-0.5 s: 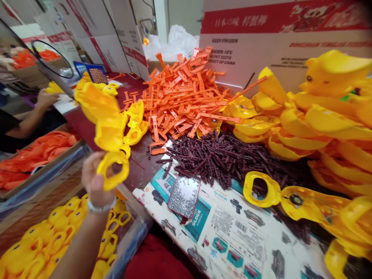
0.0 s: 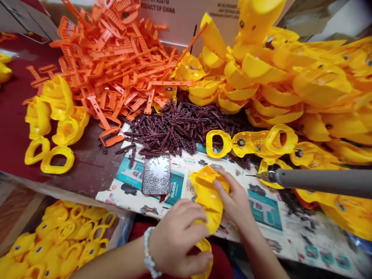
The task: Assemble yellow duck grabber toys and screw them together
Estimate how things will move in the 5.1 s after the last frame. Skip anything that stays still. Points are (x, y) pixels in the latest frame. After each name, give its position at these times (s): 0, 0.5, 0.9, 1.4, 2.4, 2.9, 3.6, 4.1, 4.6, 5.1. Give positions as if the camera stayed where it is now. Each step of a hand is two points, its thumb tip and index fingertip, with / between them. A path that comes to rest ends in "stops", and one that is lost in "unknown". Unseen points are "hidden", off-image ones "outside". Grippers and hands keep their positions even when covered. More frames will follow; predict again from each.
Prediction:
yellow duck half shell with handle: (207, 209) (202, 203) (200, 204) (200, 206) (198, 206) (200, 208) (199, 207) (199, 218) stops
orange lever with handle: (102, 119) (102, 119) (102, 119) (102, 119) (102, 119) (102, 119) (102, 119) (102, 119) (156, 142) (222, 224)
dark brown plastic pin: hidden hidden (215, 159) (220, 164) (197, 177) (196, 178) (196, 178) (196, 178) (196, 178) hidden
dark brown plastic pin: hidden hidden hidden hidden hidden (188, 154) (208, 180) stops
left hand: (213, 252)/(211, 230) (220, 234)/(220, 208) (220, 237)/(219, 210) (220, 237)/(219, 213) (220, 240)/(217, 215) (220, 238)/(218, 212) (221, 237)/(218, 212) (140, 160)/(144, 154) (155, 192)/(162, 182) (196, 188)/(203, 175)
right hand: (220, 178)/(216, 172) (187, 145)/(185, 140) (214, 166)/(218, 165) (219, 169)/(216, 164) (196, 178)/(194, 179) (192, 160)/(191, 160) (213, 181)/(210, 182) (227, 180)/(223, 175) (244, 205)/(240, 194) (231, 245)/(220, 218)

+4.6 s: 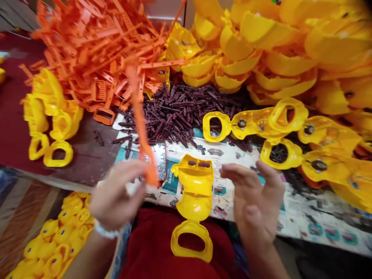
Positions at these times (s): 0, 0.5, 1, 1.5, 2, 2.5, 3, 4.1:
yellow duck half shell with handle: (194, 201) (194, 203) (198, 204) (200, 205) (201, 219) (202, 216) (199, 209) (207, 212)
orange lever with handle: (141, 128) (213, 205) (216, 207) (206, 212) (206, 220) (212, 221) stops
dark brown plastic pin: (192, 163) hidden hidden hidden hidden (193, 178) (187, 172) (196, 173)
small metal spring: hidden hidden hidden hidden hidden hidden (277, 148) (223, 192)
left hand: (144, 177)/(149, 167) (189, 173)/(196, 159) (188, 170)/(196, 158) (200, 170)/(202, 160) (205, 183)/(206, 177) (202, 179)/(202, 174) (200, 173)/(198, 168) (201, 172)/(201, 167)
right hand: (239, 186)/(235, 175) (225, 225)/(213, 200) (218, 219)/(210, 196) (209, 215)/(204, 195) (204, 228)/(210, 241) (257, 197)/(247, 194) (284, 149)/(279, 141) (221, 190)/(222, 192)

